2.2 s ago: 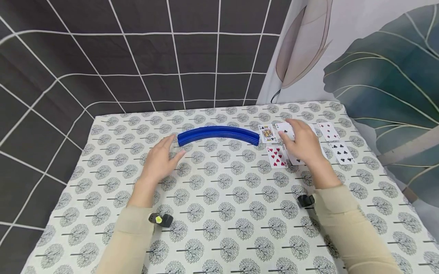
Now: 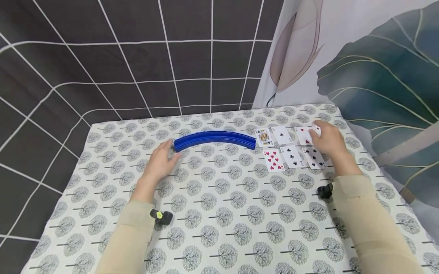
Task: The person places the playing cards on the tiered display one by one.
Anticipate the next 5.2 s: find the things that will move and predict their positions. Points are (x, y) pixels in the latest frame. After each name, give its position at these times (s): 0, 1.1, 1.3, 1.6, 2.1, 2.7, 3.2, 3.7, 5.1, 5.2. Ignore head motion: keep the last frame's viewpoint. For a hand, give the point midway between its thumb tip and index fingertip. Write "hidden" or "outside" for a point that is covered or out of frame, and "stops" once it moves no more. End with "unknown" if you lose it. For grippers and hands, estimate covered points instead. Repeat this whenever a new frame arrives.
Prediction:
right hand: (319, 123) (327, 129) (328, 129) stops

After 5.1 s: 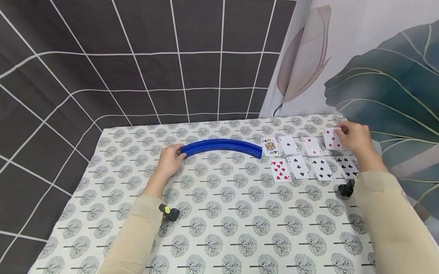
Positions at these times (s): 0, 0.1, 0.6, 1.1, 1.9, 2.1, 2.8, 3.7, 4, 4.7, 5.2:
five of diamonds playing card: (334, 139) (334, 137) (326, 131) (318, 129) (309, 129) (306, 129) (295, 129) (282, 127) (277, 127) (267, 127) (255, 130)
right hand: (343, 127) (343, 126) (341, 121) (333, 121) (323, 123) (321, 123) (310, 122) (296, 120) (291, 119) (279, 120) (267, 122)

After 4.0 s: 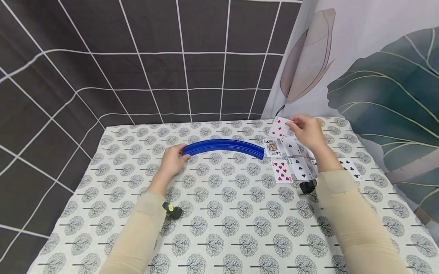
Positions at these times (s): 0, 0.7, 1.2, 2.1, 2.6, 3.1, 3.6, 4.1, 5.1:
five of diamonds playing card: (279, 128) (269, 128) (258, 130) (239, 134) (227, 133) (217, 135) (208, 135) (202, 138) (194, 139)
right hand: (294, 121) (282, 121) (270, 123) (249, 127) (236, 126) (224, 128) (216, 129) (209, 131) (201, 131)

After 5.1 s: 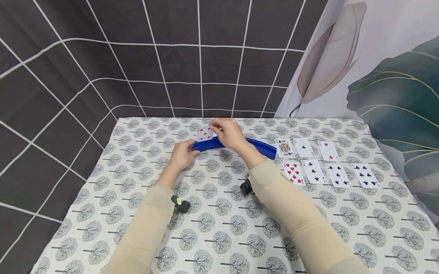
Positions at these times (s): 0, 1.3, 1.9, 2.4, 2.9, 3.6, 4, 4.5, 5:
right hand: (213, 127) (229, 128) (240, 130) (252, 130) (263, 130) (275, 133) (283, 134) (293, 135) (303, 137)

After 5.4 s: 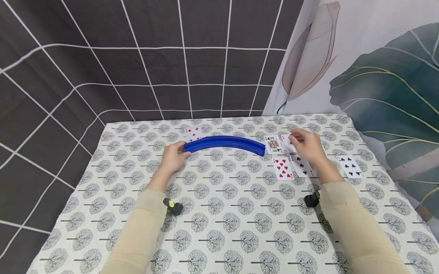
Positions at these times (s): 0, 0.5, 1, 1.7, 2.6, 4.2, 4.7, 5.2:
right hand: (295, 134) (304, 136) (314, 136) (328, 136) (339, 145) unknown

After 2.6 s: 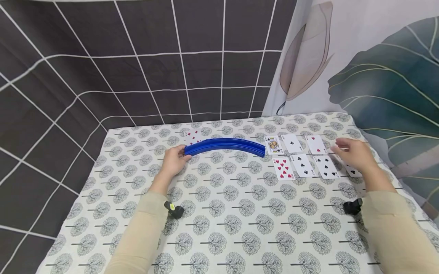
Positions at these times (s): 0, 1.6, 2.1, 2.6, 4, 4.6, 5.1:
seven of clubs playing card: (353, 170) (353, 170) (353, 166) (353, 163) (325, 144) (307, 141) (295, 140)

